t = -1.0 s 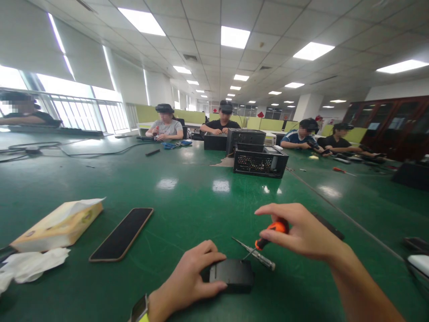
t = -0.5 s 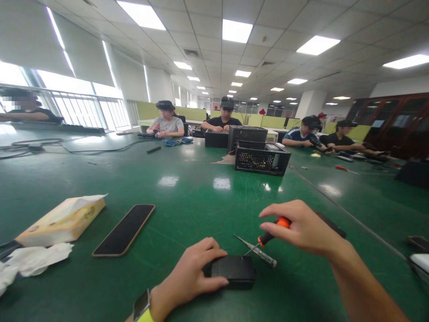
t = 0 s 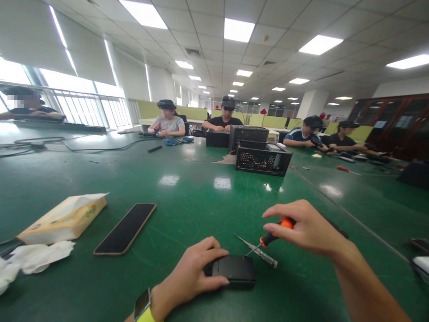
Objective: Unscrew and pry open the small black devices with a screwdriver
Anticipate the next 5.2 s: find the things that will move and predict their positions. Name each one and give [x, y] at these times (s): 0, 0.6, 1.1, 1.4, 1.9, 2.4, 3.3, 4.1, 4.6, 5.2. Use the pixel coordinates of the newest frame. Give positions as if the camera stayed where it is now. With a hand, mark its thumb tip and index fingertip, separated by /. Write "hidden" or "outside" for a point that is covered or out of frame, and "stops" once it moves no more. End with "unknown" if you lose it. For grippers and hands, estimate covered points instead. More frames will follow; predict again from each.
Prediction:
orange and black screwdriver: [269, 238] [258, 248] [258, 248] [258, 248] [253, 250] [250, 253] [250, 251] [257, 256] [254, 256] [258, 260]
right hand: [266, 227]/[265, 222] [257, 233]/[263, 238] [257, 231]/[264, 238] [257, 231]/[265, 238] [261, 247]/[253, 233] [262, 251]/[249, 235] [263, 251]/[248, 237] [262, 255]/[253, 239] [259, 259]/[252, 241] [258, 264]/[251, 243]

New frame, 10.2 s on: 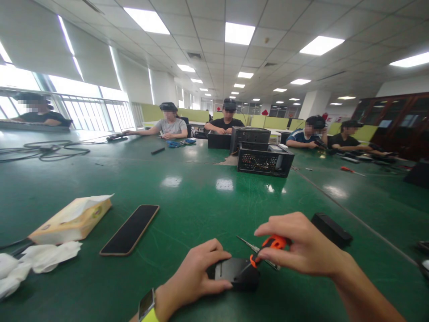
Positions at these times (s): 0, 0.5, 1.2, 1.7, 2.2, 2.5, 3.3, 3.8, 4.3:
clear tester screwdriver: [257, 250] [257, 250] [257, 250] [259, 254] [274, 245] [277, 253] [279, 258] [269, 271] [266, 269]
left hand: [236, 290]/[234, 260] [235, 290]/[234, 261] [236, 290]/[233, 258] [234, 287]/[233, 257] [232, 289]/[233, 260] [231, 287]/[233, 260] [233, 287]/[234, 259] [230, 286]/[232, 260] [229, 285]/[231, 261]
right hand: [262, 256]/[256, 240] [264, 263]/[255, 247] [270, 227]/[269, 226] [265, 259]/[268, 254] [282, 238]/[284, 244] [285, 242]/[289, 247] [289, 260]/[288, 256] [285, 285]/[285, 274] [276, 281]/[275, 276]

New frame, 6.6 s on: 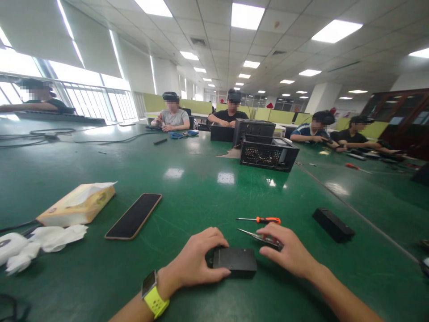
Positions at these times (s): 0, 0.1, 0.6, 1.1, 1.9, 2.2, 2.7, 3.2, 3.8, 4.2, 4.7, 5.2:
orange and black screwdriver: [263, 220] [263, 220] [263, 220] [263, 220] [263, 220] [263, 220] [263, 220] [270, 212] [276, 223] [276, 224] [277, 224] [270, 229]
small black device: [234, 261] [236, 261] [294, 206] [295, 207] [305, 202] stops
small black device: [333, 224] [333, 224] [333, 224] [333, 224] [332, 217] [329, 202] [233, 258] [237, 259] [234, 259] stops
left hand: [229, 273]/[230, 252] [229, 275]/[231, 253] [227, 253]/[228, 237] [226, 254]/[228, 238] [226, 254]/[228, 244] [226, 255]/[229, 242] [232, 276]/[231, 249] [231, 268]/[232, 249] stops
right hand: [258, 253]/[255, 237] [250, 274]/[244, 241] [290, 209]/[298, 209] [293, 206]/[295, 209] [323, 216]/[333, 212] [319, 206]/[331, 199] [248, 258]/[243, 236] [280, 213]/[278, 214] [288, 212]/[284, 214] [289, 215]/[285, 214] [290, 214]/[286, 214] [277, 219]/[289, 223]

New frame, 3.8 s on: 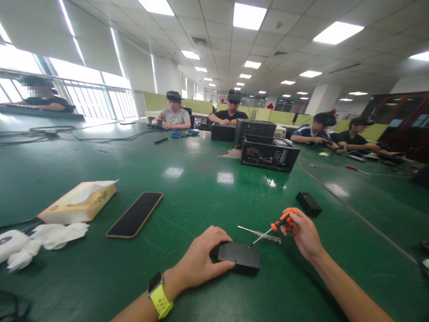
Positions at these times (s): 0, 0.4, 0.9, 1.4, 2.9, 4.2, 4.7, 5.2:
orange and black screwdriver: [279, 223] [279, 224] [280, 224] [275, 228] [272, 227] [257, 234] [258, 236] [264, 241]
right hand: [289, 212]/[285, 215] [290, 215]/[287, 214] [291, 214]/[287, 214] [278, 219]/[290, 224] [272, 218]/[269, 209] [266, 229]/[261, 216] [269, 237]/[259, 218] [268, 240]/[261, 218]

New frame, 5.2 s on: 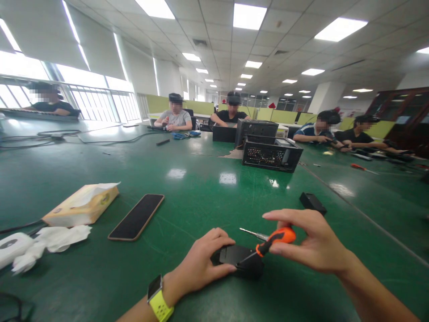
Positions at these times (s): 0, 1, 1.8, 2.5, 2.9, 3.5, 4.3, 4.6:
orange and black screwdriver: [266, 246] [266, 246] [265, 248] [266, 245] [262, 241] [260, 241] [264, 244] [264, 206]
right hand: [271, 244]/[262, 221] [266, 246]/[264, 226] [274, 244]/[265, 226] [274, 235]/[266, 223] [274, 236]/[265, 220] [275, 239]/[265, 225] [273, 240]/[266, 227] [272, 202]/[270, 201]

